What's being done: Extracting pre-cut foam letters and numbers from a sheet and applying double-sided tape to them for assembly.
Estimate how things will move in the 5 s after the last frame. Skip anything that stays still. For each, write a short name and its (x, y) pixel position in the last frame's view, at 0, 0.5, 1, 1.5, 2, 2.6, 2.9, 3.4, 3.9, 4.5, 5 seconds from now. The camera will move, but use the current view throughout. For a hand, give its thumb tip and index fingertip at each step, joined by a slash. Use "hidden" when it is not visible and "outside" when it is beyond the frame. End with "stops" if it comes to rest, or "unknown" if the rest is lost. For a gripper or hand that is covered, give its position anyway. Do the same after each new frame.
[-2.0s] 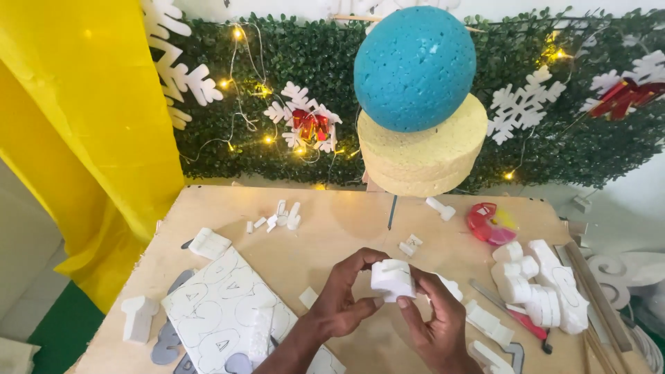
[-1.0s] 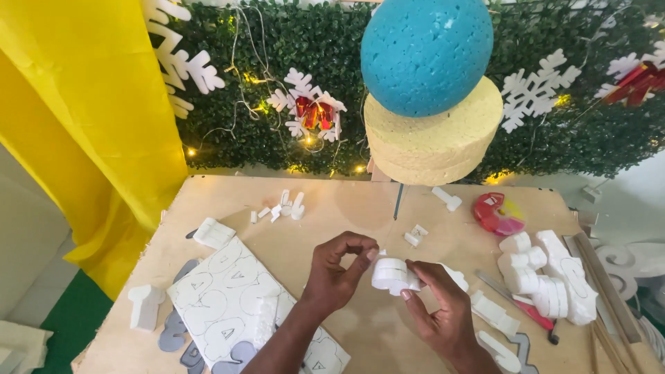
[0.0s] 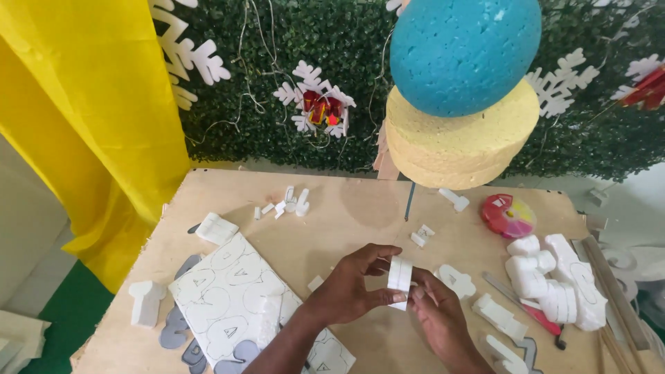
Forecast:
white foam number 2: (404, 282) (432, 269) (409, 273) (405, 278) (330, 224) (348, 218) (338, 213) stops
white foam number 2: (395, 278) (387, 266) (398, 272) (394, 274) (321, 213) (338, 198) (325, 193) (277, 173) (271, 180) (265, 187) (265, 187)
small square foam offcut: (281, 209) (281, 209) (281, 209) (281, 209) (281, 209) (281, 209) (281, 209) (281, 209) (281, 209) (279, 223) (277, 237)
left hand: (403, 298)/(399, 252) (386, 278)/(391, 239) (405, 293)/(399, 254) (404, 295)/(397, 253) (339, 230)/(316, 203) (355, 206)/(324, 181) (344, 199)/(311, 180) (292, 180)/(270, 167) (275, 172)/(254, 164) (268, 211)/(281, 206) (268, 206)/(282, 209)
right hand: (417, 290)/(400, 271) (435, 286)/(421, 259) (401, 296)/(394, 278) (399, 302)/(389, 289) (385, 329)/(377, 302) (389, 332)/(382, 308) (390, 331)/(381, 307) (387, 329)/(381, 307) stops

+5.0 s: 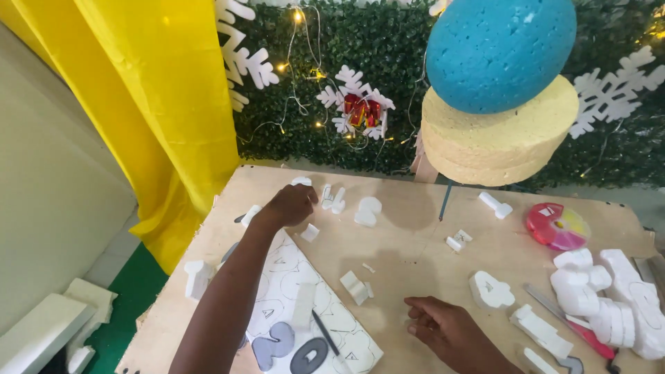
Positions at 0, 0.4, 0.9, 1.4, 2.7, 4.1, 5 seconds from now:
white foam number 2: (301, 184) (301, 184) (305, 189) (312, 196) stops
left hand: (304, 203)/(316, 206) (298, 207)/(317, 205) (293, 194)/(302, 179) (306, 196)/(314, 187) (386, 250)/(389, 226) (393, 326)/(402, 300) (401, 321)/(411, 303)
right hand: (412, 327)/(406, 305) (412, 327)/(405, 305) (413, 328)/(407, 305) (412, 327)/(406, 305) (414, 329)/(406, 304) outside (634, 323)/(636, 300)

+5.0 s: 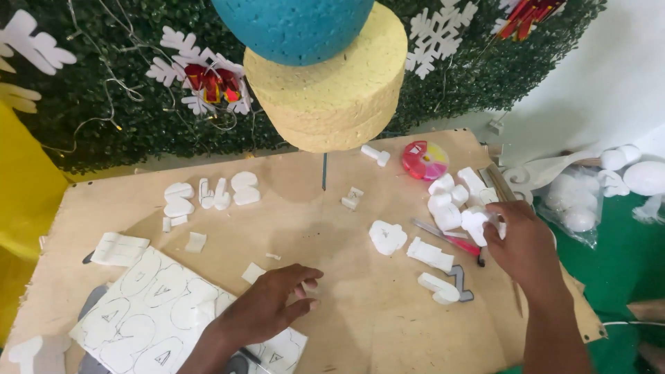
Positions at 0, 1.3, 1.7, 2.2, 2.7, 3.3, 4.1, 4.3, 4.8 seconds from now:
thick rounded white foam letter: (481, 224) (334, 272) (330, 270) (338, 283) (338, 272) (336, 261) (334, 267) (333, 264) (329, 255)
left hand: (315, 303)/(321, 280) (319, 281)/(321, 263) (323, 293)/(320, 261) (338, 312)/(334, 268) (326, 287)/(327, 252) (319, 278)/(334, 260) (328, 288)/(319, 254) (330, 289)/(321, 254) (330, 286)/(321, 244)
right hand: (490, 226)/(489, 208) (348, 273)/(341, 248) (348, 279)/(343, 256) (353, 270)/(344, 258) (359, 267)/(348, 249) (368, 257)/(355, 238) (350, 277)/(343, 256) (348, 280)/(339, 251) (345, 274)/(339, 245)

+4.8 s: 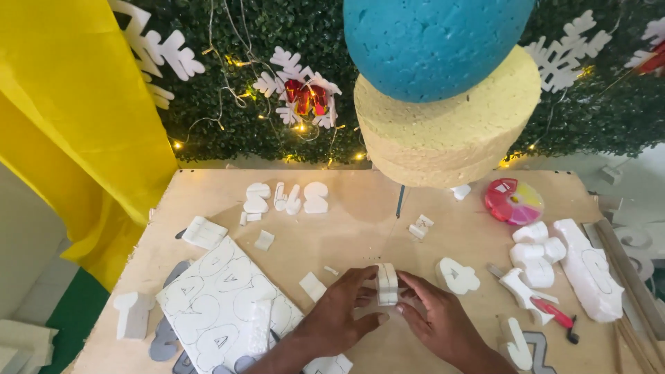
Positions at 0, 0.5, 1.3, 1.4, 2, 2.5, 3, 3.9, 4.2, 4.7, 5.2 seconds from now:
right hand: (400, 307)/(397, 275) (399, 304)/(395, 274) (400, 302)/(393, 269) (399, 302)/(398, 270) (400, 301)/(394, 274) (400, 301)/(394, 273) (399, 299)/(392, 272) (399, 297)/(389, 271) stops

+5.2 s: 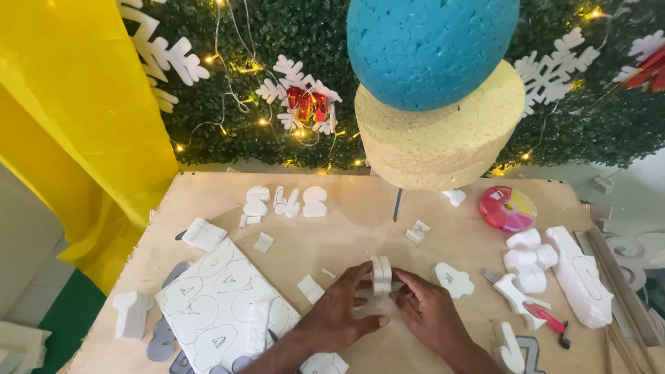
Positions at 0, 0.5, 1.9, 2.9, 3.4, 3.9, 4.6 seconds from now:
thick rounded white foam letter: (381, 275) (381, 274) (380, 268) (380, 264) stops
left hand: (387, 320)/(372, 263) (387, 319)/(372, 262) (389, 312)/(372, 255) (389, 309)/(369, 252) (389, 308)/(368, 250) stops
right hand: (394, 296)/(386, 272) (394, 295)/(385, 270) (394, 288)/(385, 263) (393, 283)/(383, 259) stops

